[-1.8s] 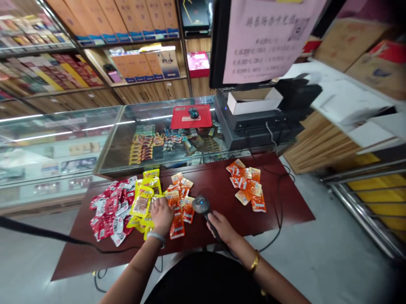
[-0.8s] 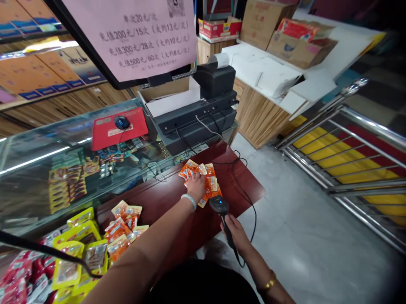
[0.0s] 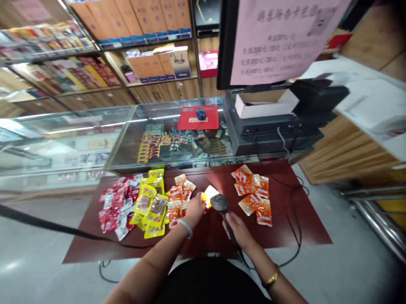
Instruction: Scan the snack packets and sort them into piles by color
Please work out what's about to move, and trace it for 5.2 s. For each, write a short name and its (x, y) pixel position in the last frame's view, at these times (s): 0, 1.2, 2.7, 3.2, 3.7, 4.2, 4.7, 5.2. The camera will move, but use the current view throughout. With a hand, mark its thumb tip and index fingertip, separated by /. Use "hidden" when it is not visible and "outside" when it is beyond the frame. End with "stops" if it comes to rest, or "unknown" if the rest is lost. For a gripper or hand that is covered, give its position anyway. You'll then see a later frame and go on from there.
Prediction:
black handheld barcode scanner: (221, 207) (216, 213) (264, 230) (236, 231) (190, 227) (190, 220) (243, 218) (286, 235)
orange snack packet: (209, 197) (175, 201) (175, 201) (175, 201) hidden hidden hidden hidden
orange snack packet: (248, 205) (248, 205) (249, 197) (216, 200) (195, 198) (173, 196) (172, 200) (172, 200)
orange snack packet: (265, 216) (265, 216) (265, 216) (265, 216) (265, 216) (265, 216) (265, 216) (265, 204)
left hand: (204, 202)/(203, 198) (197, 204)/(195, 198) (250, 205)/(248, 196) (217, 205)/(215, 202) unknown
right hand: (226, 213)/(226, 221) (221, 220)/(221, 226) (269, 238)/(264, 247) (243, 241)/(242, 250) (193, 234)/(196, 238) (193, 226)/(197, 232) (247, 225)/(244, 230) (293, 244)/(282, 246)

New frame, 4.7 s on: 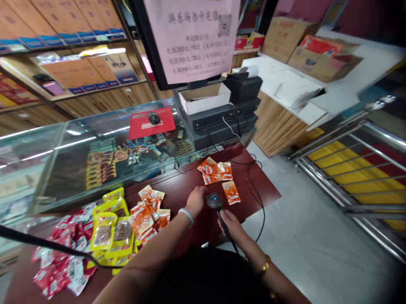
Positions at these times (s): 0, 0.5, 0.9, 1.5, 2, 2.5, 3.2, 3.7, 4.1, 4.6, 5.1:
black handheld barcode scanner: (216, 205) (251, 206) (245, 202) (210, 200) (173, 212) (159, 216) (190, 203) (231, 190) (228, 191) (187, 196) (176, 206)
orange snack packet: (231, 193) (234, 187) (221, 190) (201, 195) (163, 206) (144, 215) (145, 213) (145, 213) (145, 213) (145, 213) hidden
orange snack packet: hidden hidden hidden hidden hidden (211, 173) (211, 173) (213, 167) (212, 176) (178, 199) (149, 208)
left hand: (202, 195)/(206, 192) (238, 198)/(241, 195) (222, 197)/(215, 186) (199, 203)/(194, 197) (164, 217)/(160, 212) (152, 221)/(148, 217) (175, 203)/(170, 193) (216, 171)/(213, 163) (211, 182)/(205, 176) (179, 207)/(173, 204) (150, 216)/(142, 216)
right hand: (219, 210)/(218, 216) (257, 211)/(251, 216) (250, 206)/(245, 212) (216, 204)/(215, 209) (177, 215)/(181, 219) (163, 218)/(169, 223) (195, 208)/(198, 215) (236, 194)/(233, 201) (233, 194)/(230, 200) (192, 199)/(195, 206) (180, 209)/(185, 215)

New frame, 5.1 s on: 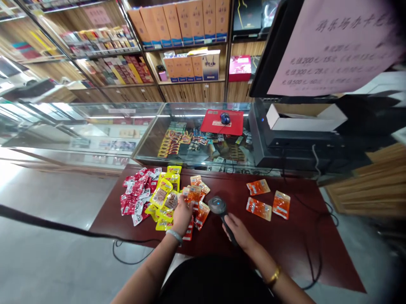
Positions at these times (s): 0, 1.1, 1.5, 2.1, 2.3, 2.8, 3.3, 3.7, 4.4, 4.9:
black handheld barcode scanner: (219, 209) (274, 233) (261, 223) (224, 215) (222, 216) (226, 214) (255, 215) (271, 224) (231, 211) (217, 216)
orange snack packet: (192, 193) (186, 201) (186, 201) (186, 201) (186, 201) hidden hidden hidden hidden hidden
orange snack packet: (259, 209) (259, 207) (238, 206) (210, 205) (210, 205) (186, 198) (185, 203) (185, 203) (185, 203) hidden
orange snack packet: (258, 187) (258, 187) (258, 187) (258, 187) (258, 187) (258, 187) (258, 187) (261, 183) (220, 205) (189, 204)
left hand: (192, 202)/(186, 198) (253, 204)/(254, 198) (236, 215)/(232, 205) (209, 216)/(204, 205) (208, 217)/(203, 207) (198, 205)/(191, 195) (239, 192)/(235, 183) (256, 190)/(251, 182) (215, 215)/(214, 214) (192, 211)/(184, 207)
right hand: (225, 215)/(225, 222) (282, 242)/(273, 247) (268, 233)/(262, 237) (230, 222)/(226, 225) (228, 221)/(225, 225) (232, 221)/(231, 227) (263, 224)/(258, 229) (281, 235)/(271, 235) (237, 218)/(236, 225) (223, 223)/(222, 229)

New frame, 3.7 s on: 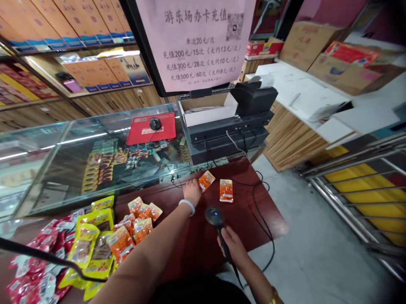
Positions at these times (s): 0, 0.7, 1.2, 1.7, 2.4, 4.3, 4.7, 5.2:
black handheld barcode scanner: (216, 220) (169, 231) (153, 246) (189, 230) (241, 222) (131, 278) (138, 266) (164, 246)
orange snack packet: (206, 181) (163, 226) (118, 248) (130, 238) (140, 233) hidden hidden hidden
orange snack packet: (226, 191) (226, 191) (226, 191) (226, 191) (227, 189) (125, 239) (120, 243) hidden
left hand: (202, 190)/(197, 183) (163, 239)/(163, 238) (131, 252)/(123, 250) (158, 235)/(151, 228) (229, 196)/(220, 190) (120, 257)/(117, 255) (118, 254)/(114, 251) (147, 222)/(144, 214)
right hand: (222, 228)/(219, 230) (173, 237)/(178, 243) (157, 253)/(164, 256) (195, 237)/(200, 244) (248, 232)/(243, 237) (127, 297)/(141, 280) (136, 282)/(148, 268) (168, 259)/(173, 258)

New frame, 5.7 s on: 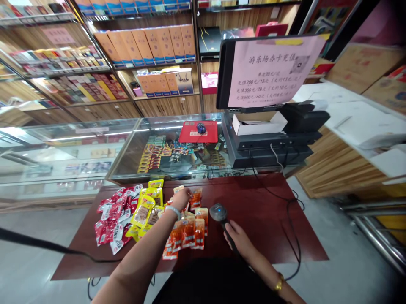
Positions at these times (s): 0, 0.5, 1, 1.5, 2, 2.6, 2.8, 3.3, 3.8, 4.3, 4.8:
black handheld barcode scanner: (220, 216) (225, 210) (228, 208) (226, 209) (233, 203) (246, 206) (248, 207) (237, 216) (233, 220) (238, 219) (233, 225)
orange snack packet: (195, 198) (204, 187) (205, 186) (204, 189) (222, 195) (247, 193) (253, 192) stops
orange snack packet: (202, 220) (202, 220) (202, 220) (202, 220) (202, 220) (202, 220) (202, 220) (218, 219) (222, 207) (240, 198) (243, 200)
left hand: (191, 196)/(190, 195) (207, 188)/(196, 188) (208, 193)/(202, 186) (203, 194)/(202, 186) (225, 200)/(224, 195) (240, 198)/(238, 191) (227, 207)/(228, 203) (212, 213)/(212, 211) (217, 208)/(216, 210) (230, 197)/(232, 198) (205, 240)/(207, 220)
right hand: (226, 224)/(226, 230) (230, 216)/(229, 222) (234, 214)/(233, 221) (232, 214)/(230, 221) (239, 209)/(236, 216) (252, 211)/(248, 219) (254, 213)/(250, 220) (242, 221)/(242, 231) (239, 226)/(238, 234) (244, 226)/(241, 233) (238, 230)/(239, 239)

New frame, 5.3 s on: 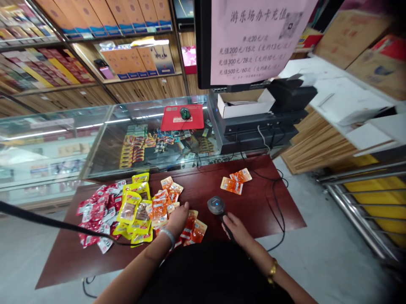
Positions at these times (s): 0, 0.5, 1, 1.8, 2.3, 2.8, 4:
black handheld barcode scanner: (218, 209) (219, 210) (222, 209) (217, 211) (214, 214) (215, 215) (193, 216)
orange snack packet: (189, 221) (203, 208) (212, 197) (238, 195) stops
orange snack packet: (199, 231) (199, 231) (199, 231) (206, 231) (201, 206) (227, 196) (227, 196)
left hand: (184, 213)/(187, 210) (200, 197)/(200, 200) (214, 198)/(213, 194) (200, 231)/(202, 224) (205, 215)/(200, 208) (211, 210)/(212, 202) (176, 202)/(177, 200)
right hand: (223, 217)/(223, 223) (225, 218)/(224, 223) (228, 217)/(225, 220) (223, 218)/(223, 224) (220, 221)/(220, 226) (220, 222)/(221, 227) (197, 223)/(198, 225)

